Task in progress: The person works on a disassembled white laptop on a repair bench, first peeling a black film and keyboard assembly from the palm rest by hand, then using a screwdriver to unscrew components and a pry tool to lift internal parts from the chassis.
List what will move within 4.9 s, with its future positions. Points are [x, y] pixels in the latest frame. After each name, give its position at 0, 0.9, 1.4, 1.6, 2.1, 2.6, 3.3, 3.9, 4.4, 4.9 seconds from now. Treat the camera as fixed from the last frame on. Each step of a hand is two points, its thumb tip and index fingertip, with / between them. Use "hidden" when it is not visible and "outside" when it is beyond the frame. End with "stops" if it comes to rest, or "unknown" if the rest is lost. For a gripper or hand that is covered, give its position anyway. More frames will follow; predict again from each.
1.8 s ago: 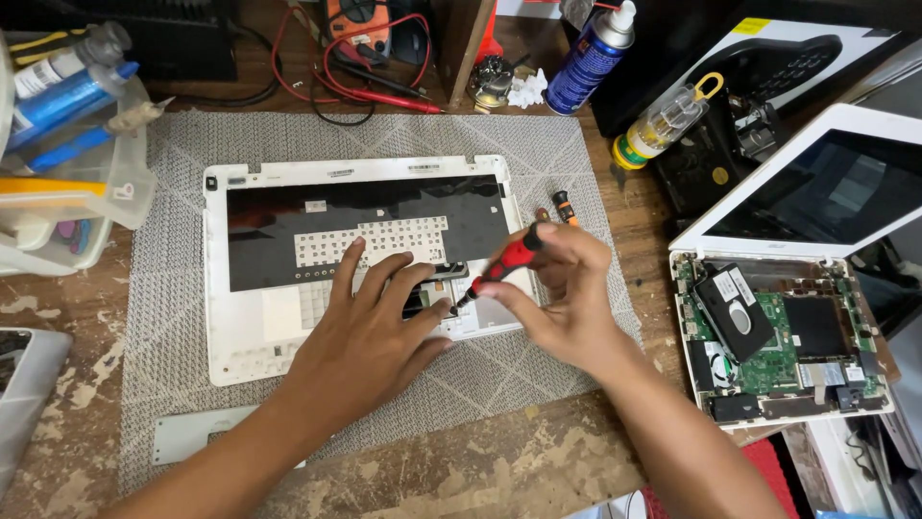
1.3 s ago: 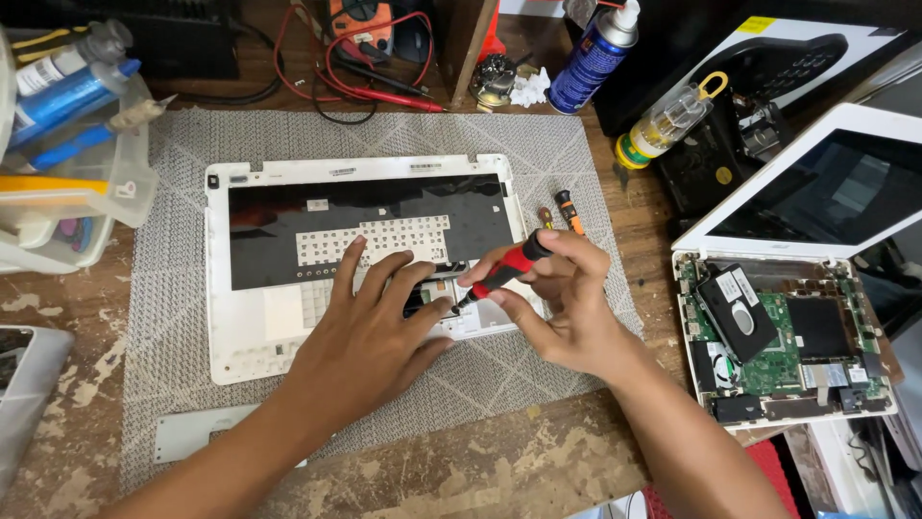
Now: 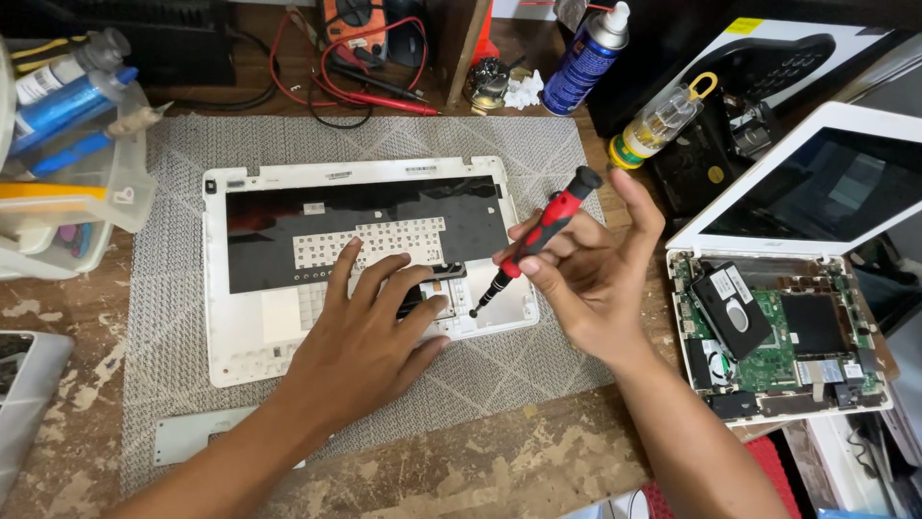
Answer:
red and black screwdriver: [533, 242] [452, 336] [430, 273] [426, 264] [419, 260] [421, 259] [421, 262] [421, 260] [430, 269] [429, 291]
yellow-handled brush: [543, 225] [543, 225] [558, 282] [559, 270] [508, 300] [507, 308] [513, 309] [538, 269] [563, 270] [563, 270]
black ribbon cable: [411, 301] [400, 315] [393, 323] stops
left hand: [446, 343]/[438, 304] [426, 304]/[434, 291] [386, 274]/[365, 278] [383, 271]/[357, 284] [373, 267]/[357, 288] [377, 267]/[358, 289] [375, 268]/[359, 289] [373, 269]/[357, 287] [387, 281]/[363, 297] [405, 306]/[376, 314]
right hand: [527, 262]/[611, 183] [494, 325]/[493, 306] [551, 277]/[555, 265] [553, 283]/[545, 262] [516, 306]/[502, 307] [518, 308]/[500, 313] [524, 313]/[506, 314] [540, 285]/[533, 277] [553, 238]/[564, 215] [436, 306]/[415, 301]

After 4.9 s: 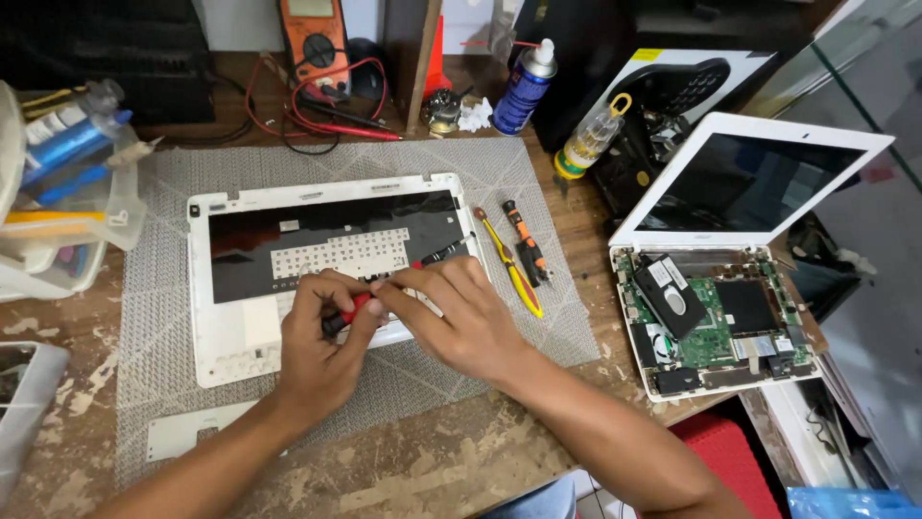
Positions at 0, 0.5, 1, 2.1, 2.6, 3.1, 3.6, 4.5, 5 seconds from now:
red and black screwdriver: [392, 285] [464, 243] [459, 254] [433, 279] [441, 267] [452, 266] [441, 271] stops
left hand: [372, 302]/[347, 310] [395, 312]/[385, 294] [395, 320]/[397, 295] [396, 326]/[403, 295] [397, 325]/[403, 291] [400, 326]/[404, 293] [398, 327]/[404, 296] [402, 331]/[407, 304] [404, 332]/[404, 308]
right hand: [397, 296]/[377, 291] [469, 253]/[474, 219] [469, 261]/[494, 198] [444, 287]/[437, 250] [438, 289]/[469, 243] [453, 284]/[492, 244] [433, 294]/[462, 246] [437, 298]/[470, 255] [431, 294]/[462, 250]

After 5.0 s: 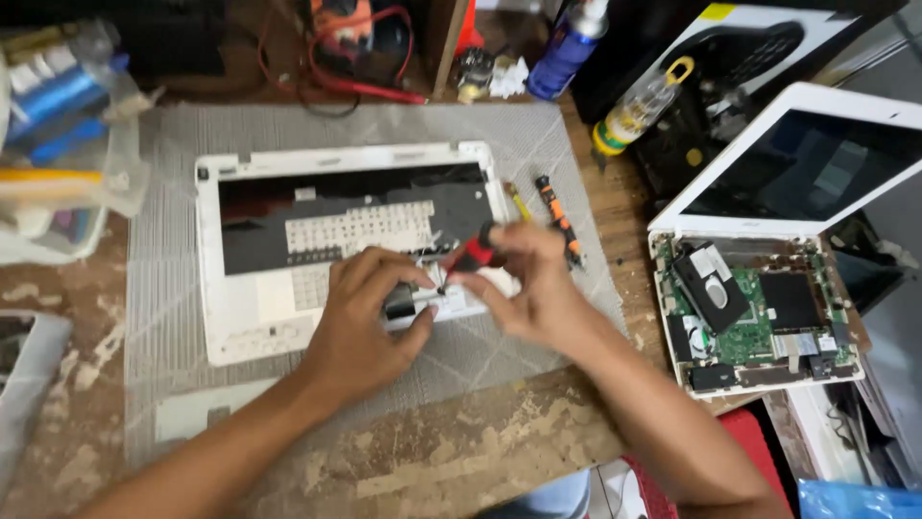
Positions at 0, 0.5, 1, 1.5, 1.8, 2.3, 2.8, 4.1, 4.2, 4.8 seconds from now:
red and black screwdriver: [471, 257] [488, 256] [440, 258] [354, 262] [351, 262] [330, 276] [314, 280] [347, 270] [353, 267] [344, 268]
left hand: [427, 314]/[429, 290] [416, 288]/[422, 284] [288, 257]/[296, 252] [322, 322]/[315, 314] [330, 328]/[325, 307] [332, 328]/[330, 308] [328, 331]/[331, 311] [326, 334]/[332, 307] [326, 333]/[330, 307] [329, 331]/[337, 305]
right hand: [461, 276]/[499, 230] [468, 282]/[522, 224] [424, 285]/[494, 198] [346, 282]/[369, 208] [344, 283]/[365, 212] [330, 301]/[332, 239] [328, 295]/[303, 254] [354, 290]/[355, 218] [351, 295]/[357, 226] [345, 287]/[350, 218]

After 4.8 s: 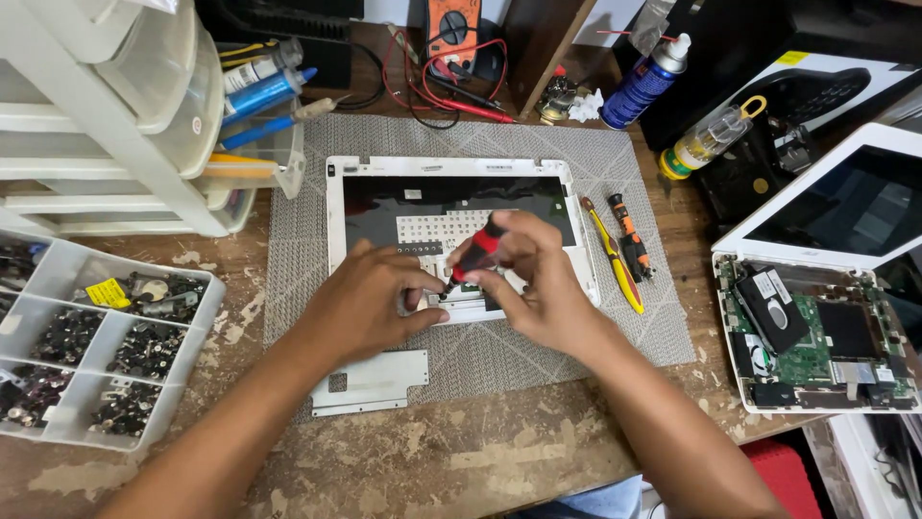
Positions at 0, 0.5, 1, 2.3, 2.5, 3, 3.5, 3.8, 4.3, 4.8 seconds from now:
red and black screwdriver: [474, 255] [475, 255] [473, 259] [479, 253] [480, 256] [508, 229] [460, 304] [455, 279] [431, 240] [414, 227]
yellow-handled brush: [614, 257] [614, 257] [614, 257] [614, 257] [614, 257] [614, 257] [614, 257] [610, 240] [604, 212] [493, 292]
left hand: [436, 315]/[442, 293] [439, 315]/[443, 293] [436, 316]/[438, 295] [437, 316]/[439, 291] [440, 314]/[442, 290] [419, 296]/[446, 276] [438, 282]/[446, 261] [417, 262]/[421, 261] [397, 261]/[395, 255] [385, 239]/[394, 233]
right hand: [467, 273]/[491, 212] [477, 278]/[496, 220] [461, 286]/[492, 222] [478, 274]/[508, 216] [471, 281]/[508, 215] [508, 247]/[562, 171] [459, 323]/[462, 276] [568, 217]/[584, 205] [592, 216]/[586, 204] [486, 301]/[488, 298]

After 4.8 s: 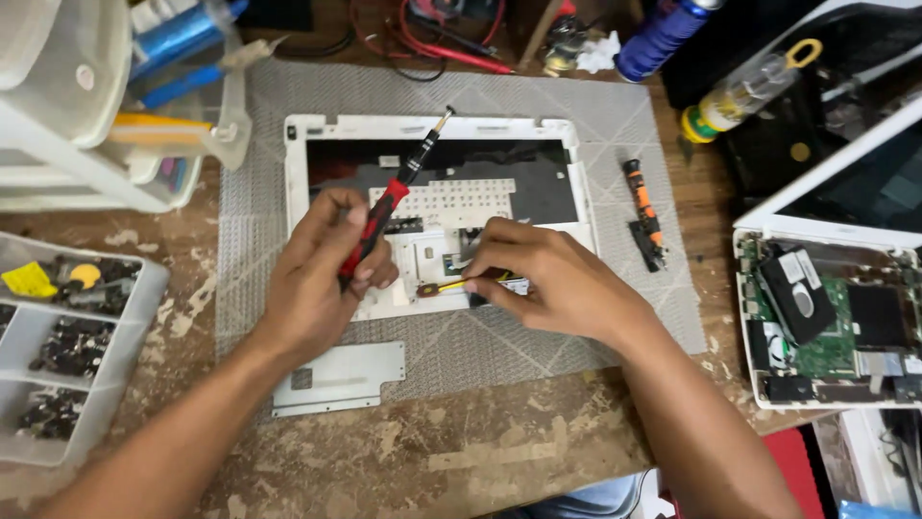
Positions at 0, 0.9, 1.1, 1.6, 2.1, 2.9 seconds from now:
left hand: [354, 217]/[365, 209] [368, 215]/[387, 220] stops

